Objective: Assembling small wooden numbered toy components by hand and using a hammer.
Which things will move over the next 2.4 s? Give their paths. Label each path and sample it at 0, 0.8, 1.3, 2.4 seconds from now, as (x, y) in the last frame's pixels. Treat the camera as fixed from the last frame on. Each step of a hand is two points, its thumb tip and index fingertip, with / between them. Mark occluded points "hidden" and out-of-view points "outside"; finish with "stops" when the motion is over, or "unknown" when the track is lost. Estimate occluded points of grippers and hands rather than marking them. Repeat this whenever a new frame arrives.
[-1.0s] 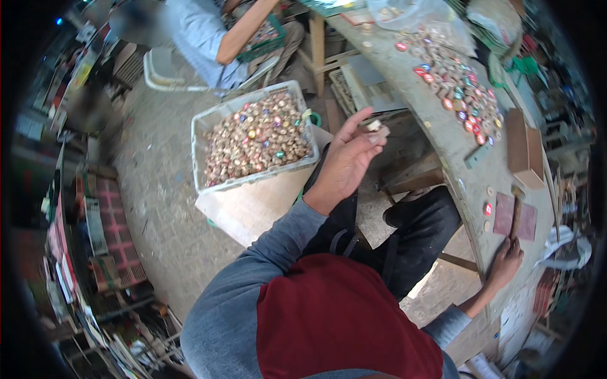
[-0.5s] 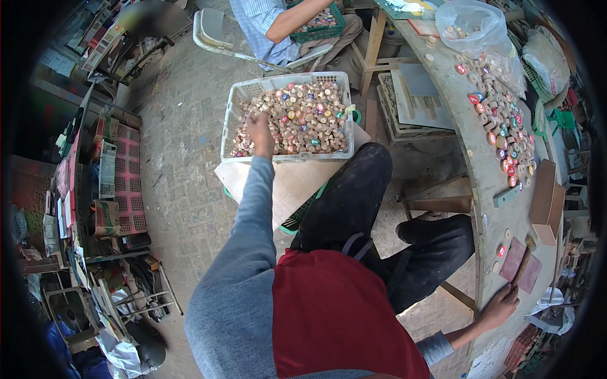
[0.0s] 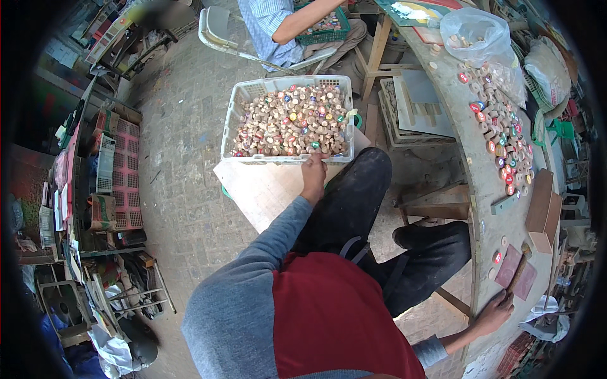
wooden peg with blue number 5 cap: (436, 49) (436, 49) (430, 45) (357, 37)
left hand: (318, 151)/(326, 156) (382, 120)/(386, 123) (427, 52)/(425, 31) (339, 40)/(353, 23)
right hand: (506, 291)/(513, 293) (509, 307)/(510, 307) (512, 301)/(516, 301) (511, 299)/(513, 299)

